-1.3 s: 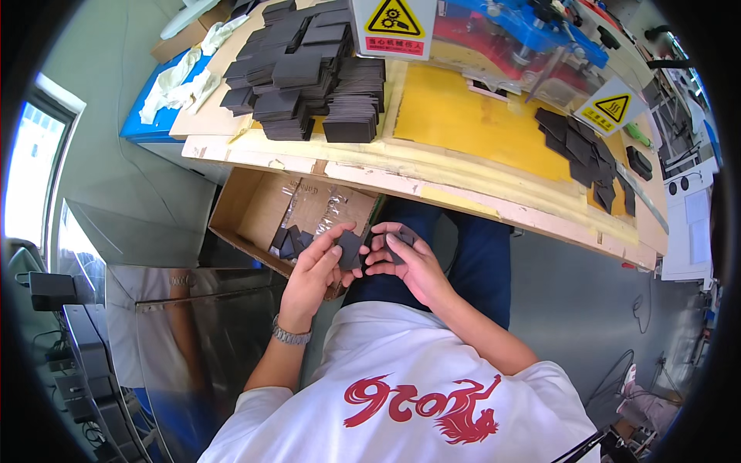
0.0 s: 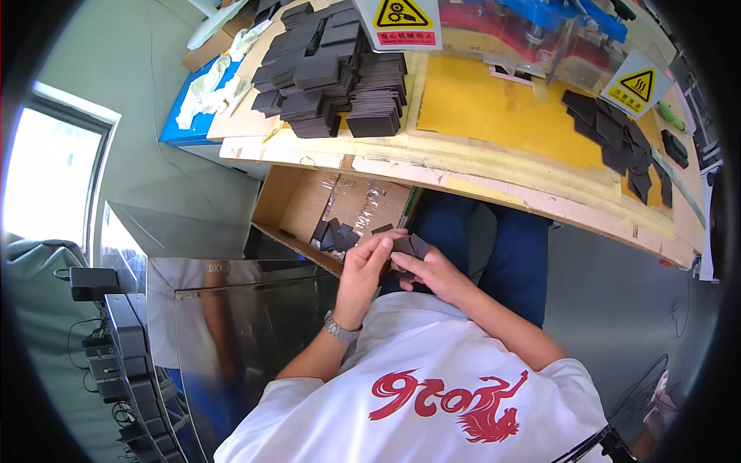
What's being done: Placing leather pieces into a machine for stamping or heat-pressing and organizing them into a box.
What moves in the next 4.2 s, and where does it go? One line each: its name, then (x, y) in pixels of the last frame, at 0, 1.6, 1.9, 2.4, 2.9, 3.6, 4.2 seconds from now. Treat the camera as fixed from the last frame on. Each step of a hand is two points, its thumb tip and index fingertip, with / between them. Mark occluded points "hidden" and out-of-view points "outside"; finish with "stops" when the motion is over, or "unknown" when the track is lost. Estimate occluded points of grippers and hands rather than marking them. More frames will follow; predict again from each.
stack of dark leather pieces: (411, 248) (430, 245) (447, 247) (584, 200) (550, 71) (646, 141) (560, 169)
dark leather piece: (513, 74) (513, 74) (513, 74) (513, 74) (513, 74) (619, 139) hidden
dark leather piece: (383, 234) (403, 253) (421, 251) (511, 203) (513, 132) (512, 130) (509, 136)
left hand: (385, 239)/(398, 235) (394, 241)/(397, 245) (420, 256)/(423, 234) (503, 223)/(515, 186) (515, 145)/(507, 117) (519, 147)/(507, 116) (516, 154)/(512, 129)
right hand: (398, 250)/(387, 252) (406, 248)/(410, 250) (426, 246)/(427, 245) (554, 195)/(536, 190) (525, 74)/(529, 85) (617, 130)/(618, 139) (538, 166)/(515, 146)

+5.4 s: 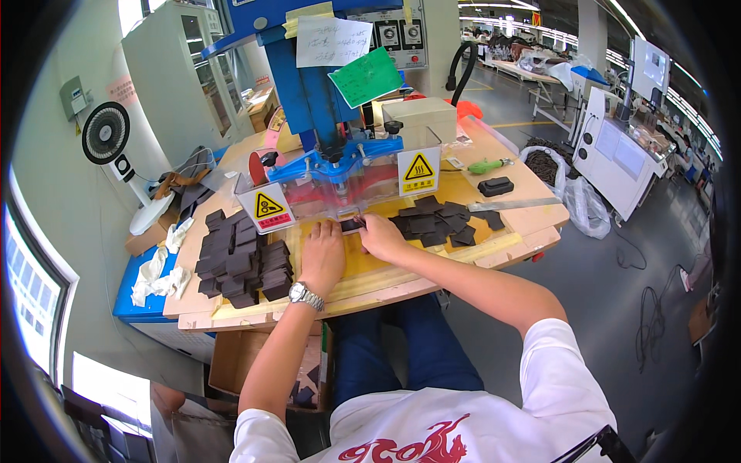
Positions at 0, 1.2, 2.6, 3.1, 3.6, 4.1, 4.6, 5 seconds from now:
stack of dark leather pieces: (360, 222) (362, 243) (362, 245) (361, 246) (375, 326) (362, 364) (362, 376) (373, 377)
left hand: (336, 242)/(335, 225) (340, 240)/(340, 221) (343, 246)/(351, 226) (337, 250)/(343, 232) (372, 351)/(355, 311) (373, 386)/(352, 341) (372, 393)/(357, 348) (306, 382)/(297, 370)
right hand: (360, 229)/(359, 227) (372, 246)/(366, 229) (370, 250)/(366, 230) (368, 252)/(361, 228) (362, 318)/(356, 332) (355, 351)/(345, 363) (357, 374)/(343, 375) (353, 370)/(355, 375)

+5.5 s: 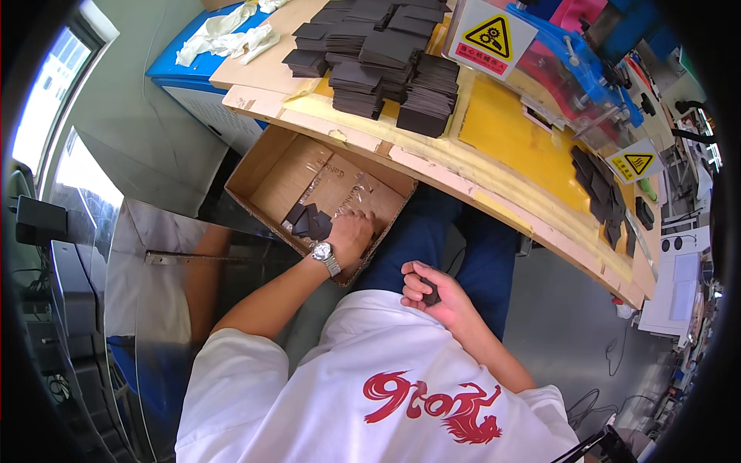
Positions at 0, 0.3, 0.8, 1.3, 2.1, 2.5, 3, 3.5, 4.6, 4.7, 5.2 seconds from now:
stack of dark leather pieces: (430, 292) (428, 289) (413, 256) (410, 268) (415, 269) (412, 268) (411, 267) (387, 230) (376, 220) stops
dark leather piece: (369, 231) (370, 229) (373, 225) (392, 260) hidden hidden hidden hidden hidden hidden hidden
dark leather piece: hidden hidden hidden hidden hidden hidden hidden (313, 176) (332, 199) (326, 201) (310, 176)
small bunch of dark leather pieces: hidden hidden hidden hidden hidden hidden hidden (321, 199) (352, 221) stops
left hand: (361, 230)/(362, 222) (361, 232)/(363, 225) (375, 241)/(367, 238) (391, 264)/(384, 277) (296, 217)/(279, 202) (294, 206)/(287, 196) (294, 192)/(292, 186) (310, 188)/(313, 174) (331, 211)/(330, 202) (334, 211)/(333, 202) (348, 223)/(342, 202)
right hand: (420, 264)/(409, 272) (417, 262)/(406, 270) (397, 243)/(386, 254) (404, 257)/(386, 250) (406, 257)/(395, 270) (403, 256)/(393, 267) (399, 257)/(391, 268) (368, 225)/(361, 235) (356, 225)/(357, 224) (357, 225)/(360, 218) (358, 221)/(361, 213)

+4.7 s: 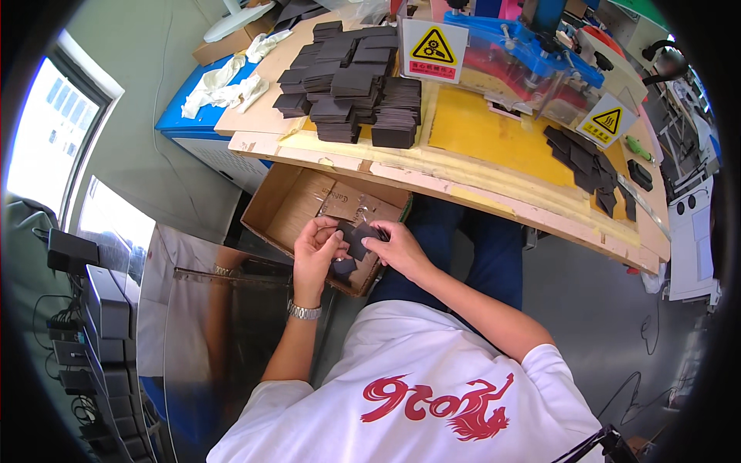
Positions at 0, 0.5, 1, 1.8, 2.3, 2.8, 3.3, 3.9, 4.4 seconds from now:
stack of dark leather pieces: (380, 235) (382, 232) (397, 228) (396, 256) (414, 258) (425, 256) (418, 260) (423, 259) (408, 235)
dark leather piece: (330, 223) (313, 203) (313, 203) (313, 203) (315, 198) (341, 208) (413, 255) hidden hidden
small bunch of dark leather pieces: (357, 238) (356, 236) (335, 231) (384, 248) hidden hidden hidden hidden hidden
left hand: (338, 231)/(336, 224) (352, 241)/(345, 223) (340, 235)/(335, 222) (379, 253)/(379, 243) (313, 201)/(314, 190) (338, 219)/(332, 220) (332, 251)/(326, 232) (326, 252)/(324, 235) (338, 219)/(336, 211)
right hand: (362, 242)/(365, 236) (362, 238)/(365, 231) (377, 237)/(380, 231) (392, 223)/(380, 237) (409, 236)/(399, 241) (407, 250)/(404, 248) (412, 249)/(412, 247) (414, 257)/(403, 248) (386, 238)/(385, 237)

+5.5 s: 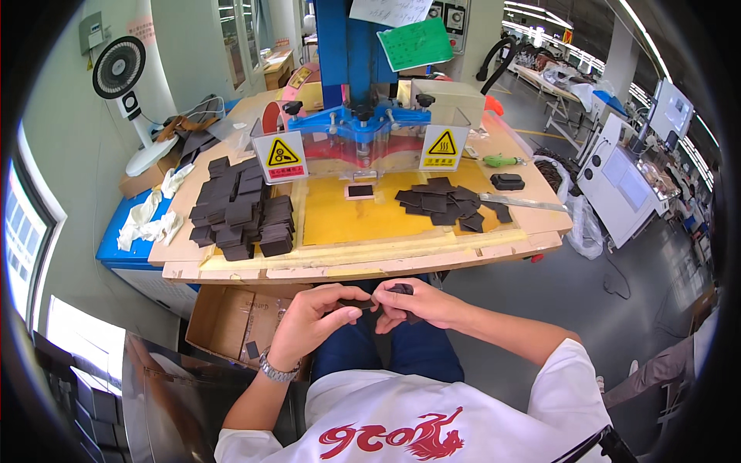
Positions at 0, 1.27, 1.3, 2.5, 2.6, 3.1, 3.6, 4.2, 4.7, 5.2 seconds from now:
stack of dark leather pieces: (402, 293) (388, 201) (388, 201) (399, 232) (401, 231) (382, 190) (374, 195) (369, 204) (375, 208) (382, 212)
dark leather piece: (357, 303) (351, 226) (351, 226) (364, 219) (366, 216) (364, 188) stops
left hand: (353, 309)/(362, 299) (358, 232)/(350, 215) (358, 232)/(350, 215) (358, 231)/(360, 215) (360, 226)/(361, 211) (339, 218)/(336, 195) (343, 206)/(345, 191) (346, 206)/(349, 190) (354, 202)/(358, 183) (351, 203)/(354, 184)
right hand: (378, 292)/(376, 307) (372, 190)/(371, 197) (372, 189)/(371, 196) (376, 239)/(365, 225) (378, 237)/(367, 222) (368, 195)/(367, 190) (365, 206)/(366, 201) (365, 208)/(366, 184) (366, 205)/(367, 184) (374, 214)/(378, 195)

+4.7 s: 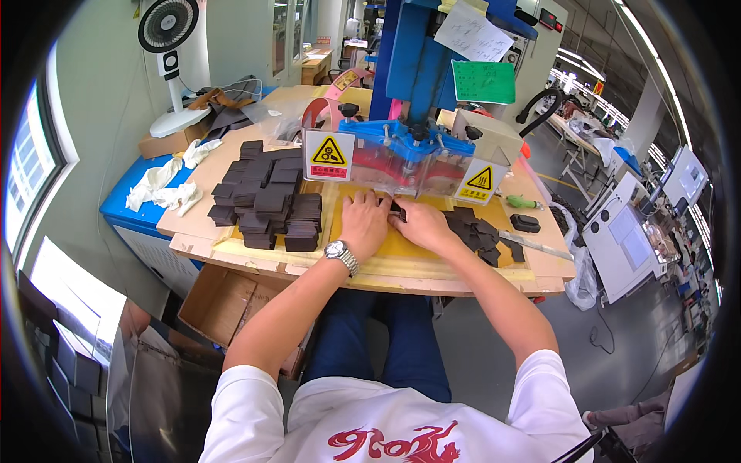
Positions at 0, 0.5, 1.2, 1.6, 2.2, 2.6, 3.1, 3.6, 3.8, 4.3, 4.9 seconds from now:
stack of dark leather pieces: (399, 225) (405, 230) (400, 216) (406, 232) (411, 246) (387, 325) (392, 343) (367, 367) (359, 363) (352, 358) (357, 361)
left hand: (380, 215)/(387, 197) (377, 215)/(383, 197) (379, 213)/(385, 197) (373, 215)/(380, 197) (367, 218)/(376, 199) (368, 221)/(374, 204) (379, 349)/(384, 308) (366, 376)/(367, 333) (355, 372)/(356, 335) (300, 346)/(297, 328) (304, 321)/(303, 320)
right hand: (391, 220)/(395, 200) (398, 231)/(404, 213) (394, 221)/(404, 212) (399, 231)/(403, 219) (398, 246)/(398, 228) (363, 329)/(351, 324) (376, 324)/(367, 323) (353, 353)/(346, 353) (345, 354)/(339, 353) (336, 353)/(331, 358) (341, 356)/(339, 360)

